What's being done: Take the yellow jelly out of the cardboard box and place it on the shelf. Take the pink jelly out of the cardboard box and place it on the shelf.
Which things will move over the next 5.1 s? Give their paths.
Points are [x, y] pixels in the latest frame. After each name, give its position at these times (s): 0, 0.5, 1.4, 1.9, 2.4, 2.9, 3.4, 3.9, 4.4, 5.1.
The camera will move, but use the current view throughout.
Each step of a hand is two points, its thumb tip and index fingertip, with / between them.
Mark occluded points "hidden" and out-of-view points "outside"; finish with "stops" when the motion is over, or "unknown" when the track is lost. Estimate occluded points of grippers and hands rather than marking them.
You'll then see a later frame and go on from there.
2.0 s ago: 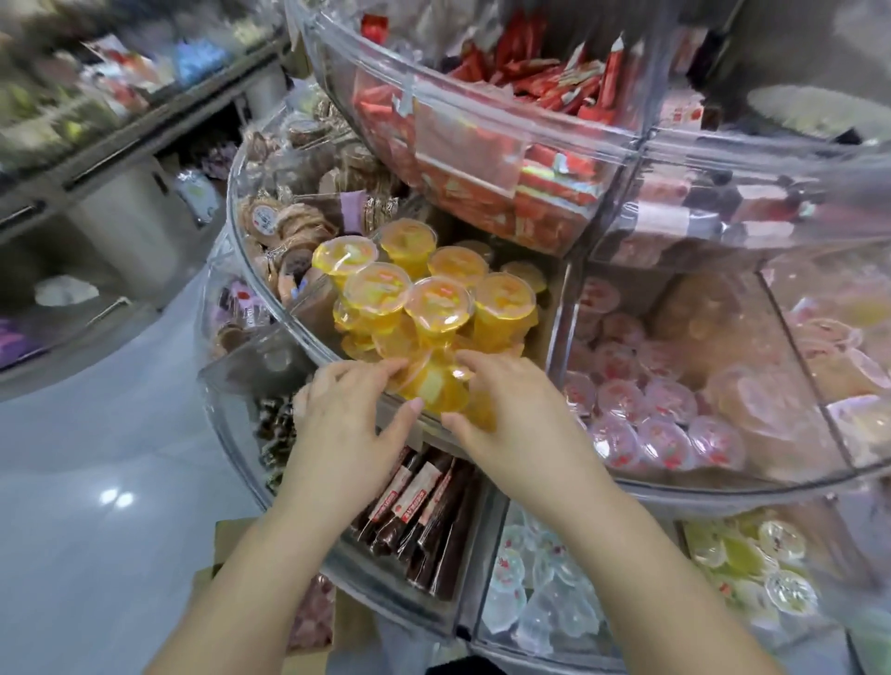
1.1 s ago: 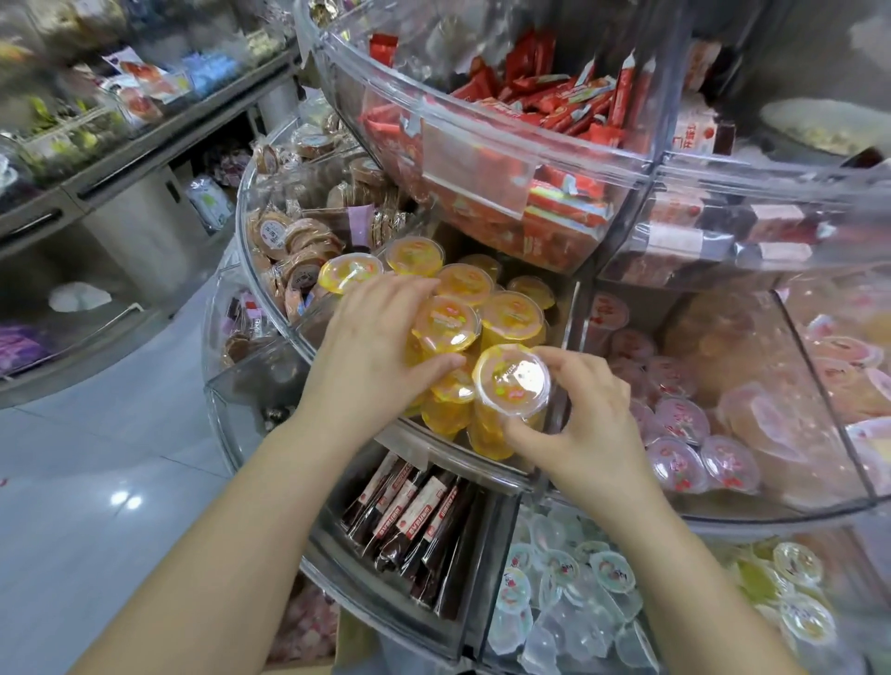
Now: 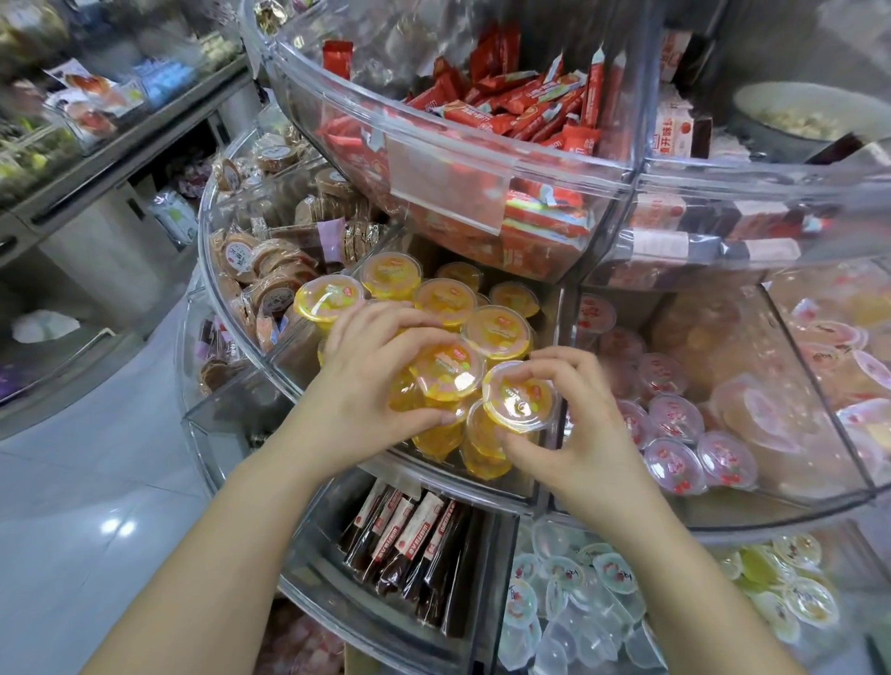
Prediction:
open cardboard box: [306, 646] [306, 646] [306, 646] [306, 646] [306, 646] [306, 646] [306, 646] [306, 646] [293, 644] outside
left hand: [455, 421]/[455, 340] [420, 406]/[391, 312] [356, 351]/[340, 296] [375, 352]/[385, 308] [352, 349]/[342, 266] [356, 337]/[349, 282] [346, 346]/[336, 286] outside outside outside
right hand: [488, 432]/[495, 382] [486, 433]/[506, 366] [466, 413]/[483, 351] [437, 405]/[424, 366] [381, 386]/[396, 340] [390, 348]/[395, 359] [370, 359]/[379, 333] [43, 613]/outside [310, 663]/[329, 631] [366, 648]/[363, 646]

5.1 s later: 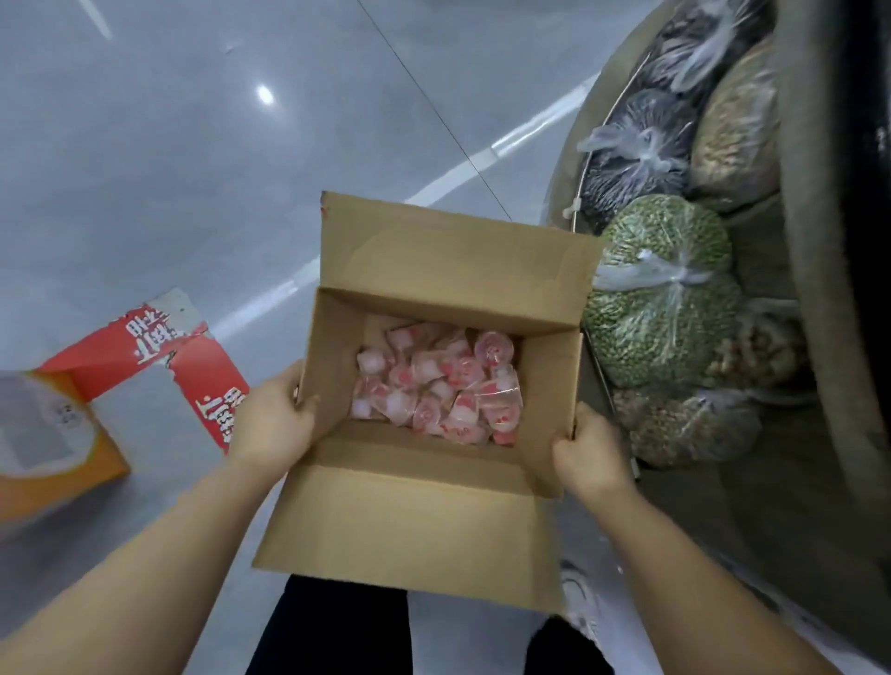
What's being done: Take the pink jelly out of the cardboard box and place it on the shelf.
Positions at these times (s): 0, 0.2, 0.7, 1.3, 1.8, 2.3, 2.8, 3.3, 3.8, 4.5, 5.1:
open cardboard box: [439, 397] [463, 468] [482, 626] outside stops
left hand: [308, 398]/[325, 372] [330, 496]/[342, 460] [377, 674]/[384, 634] [470, 627]/[465, 585] [478, 610]/[457, 575] unknown
right hand: [558, 437]/[550, 428] [593, 492]/[583, 478] [593, 607]/[583, 593] [522, 579]/[506, 553] [509, 602]/[508, 560] unknown

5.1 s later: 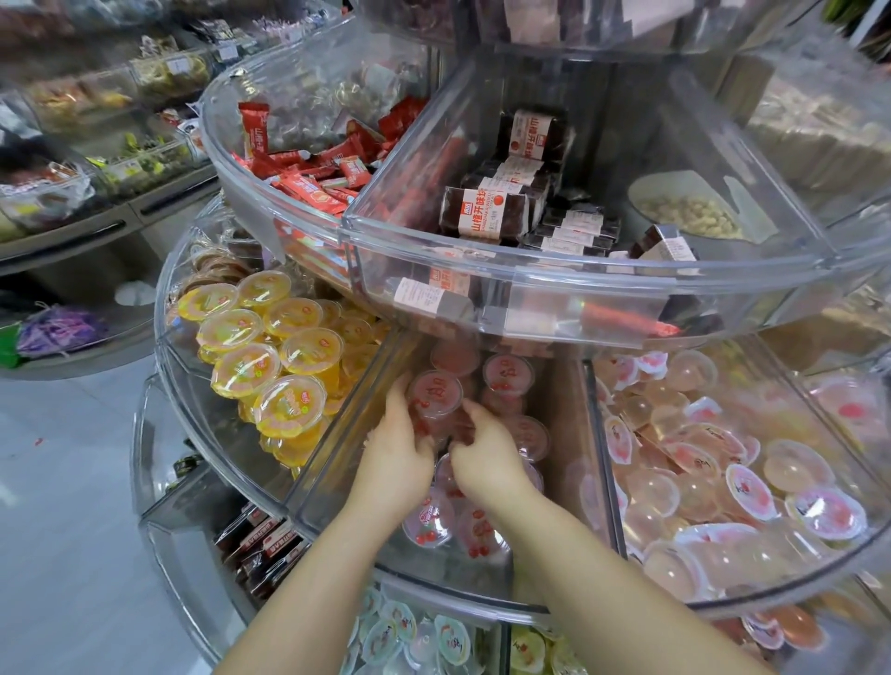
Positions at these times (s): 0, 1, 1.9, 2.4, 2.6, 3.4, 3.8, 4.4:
pink jelly cup: hidden hidden hidden hidden hidden outside outside [382, 457]
pink jelly cup: hidden hidden hidden hidden outside outside outside [477, 446]
left hand: [425, 434]/[409, 370] outside outside outside outside outside outside [444, 504]/[395, 417]
right hand: [456, 438]/[440, 402] outside outside outside outside outside outside [470, 469]/[482, 403]

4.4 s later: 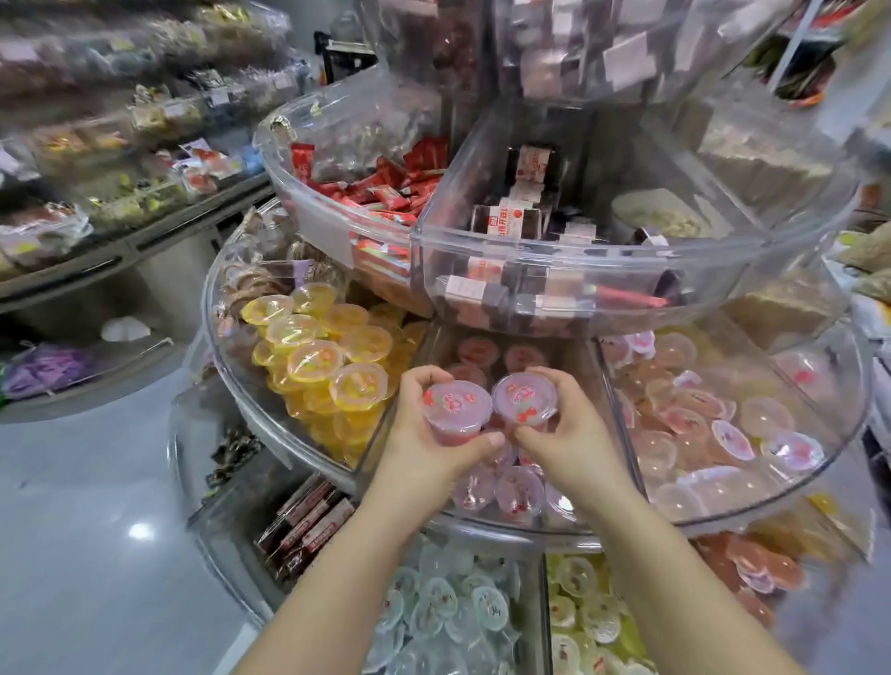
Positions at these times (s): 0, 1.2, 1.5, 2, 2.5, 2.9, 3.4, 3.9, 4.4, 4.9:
pink jelly cup: [457, 408] [505, 388] stops
pink jelly cup: [525, 399] [536, 422] [550, 405] [548, 394] stops
left hand: [506, 443]/[459, 381] [523, 433]/[524, 387] [503, 406]/[527, 379] [504, 413]/[539, 384] [290, 504]/[295, 490] outside outside outside outside outside
right hand: [512, 429]/[518, 373] [506, 444]/[519, 413] [533, 416]/[532, 410] [536, 415]/[527, 404] [364, 483]/[359, 465] outside outside outside outside outside

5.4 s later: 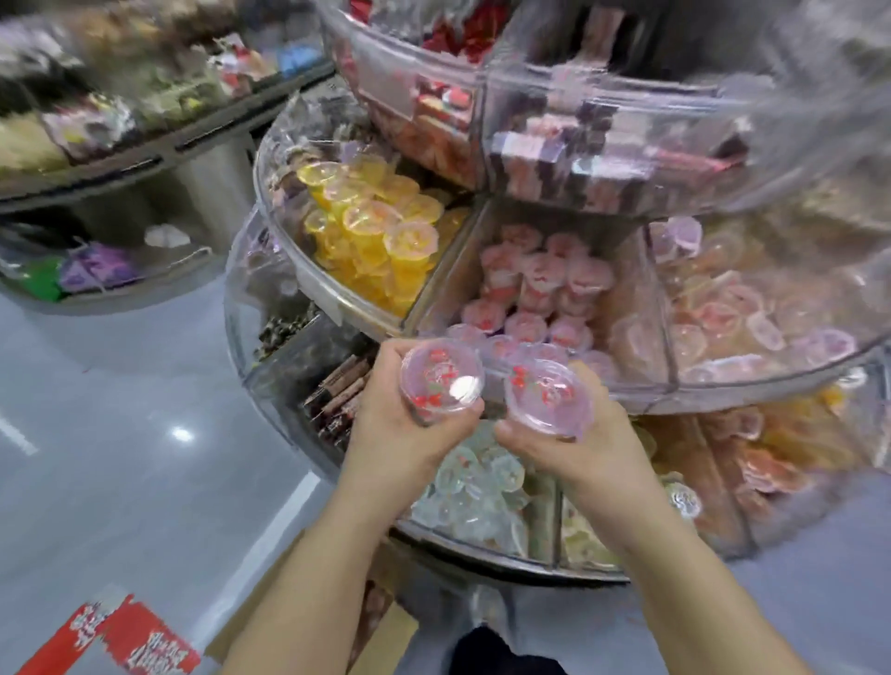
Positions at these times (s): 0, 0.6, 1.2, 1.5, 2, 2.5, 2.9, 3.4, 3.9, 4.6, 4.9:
pink jelly cup: [441, 377] [488, 298] [487, 295] [491, 291] stops
pink jelly cup: [547, 398] [541, 316] [530, 307] [532, 307] [531, 299] stops
pink jelly cup: hidden hidden hidden hidden hidden hidden hidden [321, 644] [267, 653] [326, 372] [507, 279]
pink jelly cup: hidden hidden hidden hidden hidden hidden hidden hidden [308, 604] [425, 398] [602, 298]
left hand: [481, 407]/[452, 359] [502, 316]/[489, 274] [498, 308]/[471, 276] [496, 299]/[478, 260] [482, 303]/[467, 255] [188, 574]/[176, 563] outside [330, 651]/[323, 640] [286, 652]/[281, 638] [372, 400]/[357, 351] [551, 302]/[512, 271]
right hand: [492, 433]/[508, 374] [525, 337]/[526, 302] [519, 322]/[519, 319] [517, 319]/[520, 315] [535, 316]/[557, 294] [242, 555]/[229, 542] [349, 630]/[346, 620] [333, 627]/[331, 617] [305, 625]/[291, 593] [406, 445]/[395, 365] [565, 340]/[590, 268]

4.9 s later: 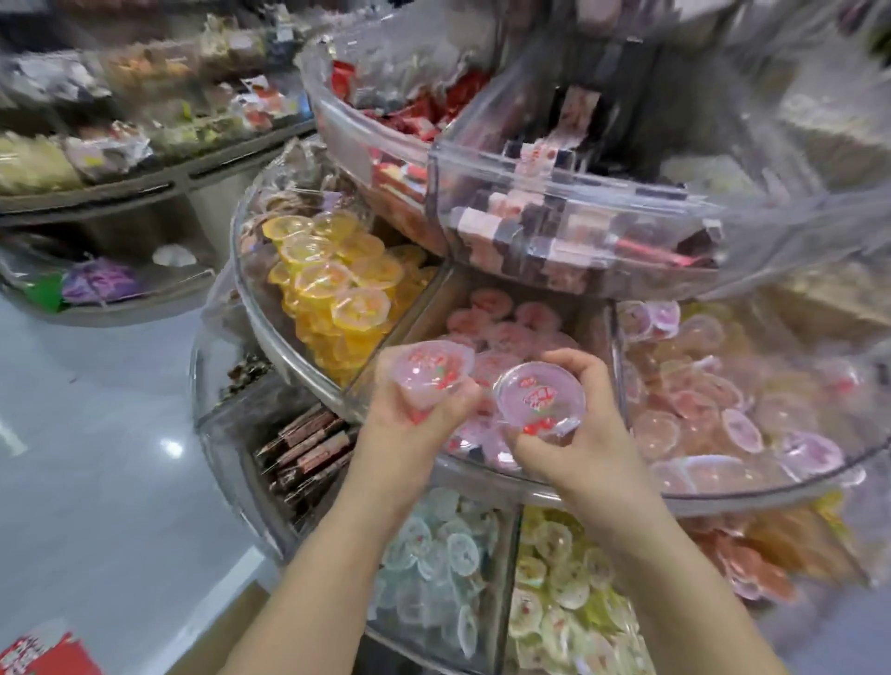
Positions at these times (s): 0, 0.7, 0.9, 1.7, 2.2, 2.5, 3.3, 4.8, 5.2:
pink jelly cup: [432, 373] [466, 386] [453, 392] [426, 397] [416, 394] [422, 386] stops
pink jelly cup: [539, 399] [538, 382] stops
pink jelly cup: hidden hidden hidden hidden hidden hidden hidden [214, 544] [469, 421]
pink jelly cup: hidden hidden hidden hidden hidden hidden hidden [348, 539] [543, 435]
left hand: [483, 399]/[451, 355] [484, 409]/[481, 353] [458, 415]/[467, 355] [440, 417]/[429, 356] [392, 398]/[401, 367] [136, 561]/[140, 546] outside [258, 574]/[228, 510] [491, 461]/[473, 399]
right hand: [496, 441]/[530, 364] [529, 394]/[552, 363] [522, 394]/[559, 361] [466, 402]/[471, 389] [445, 402]/[445, 399] [174, 549]/[162, 543] outside [305, 579]/[312, 522] [494, 462]/[510, 412]

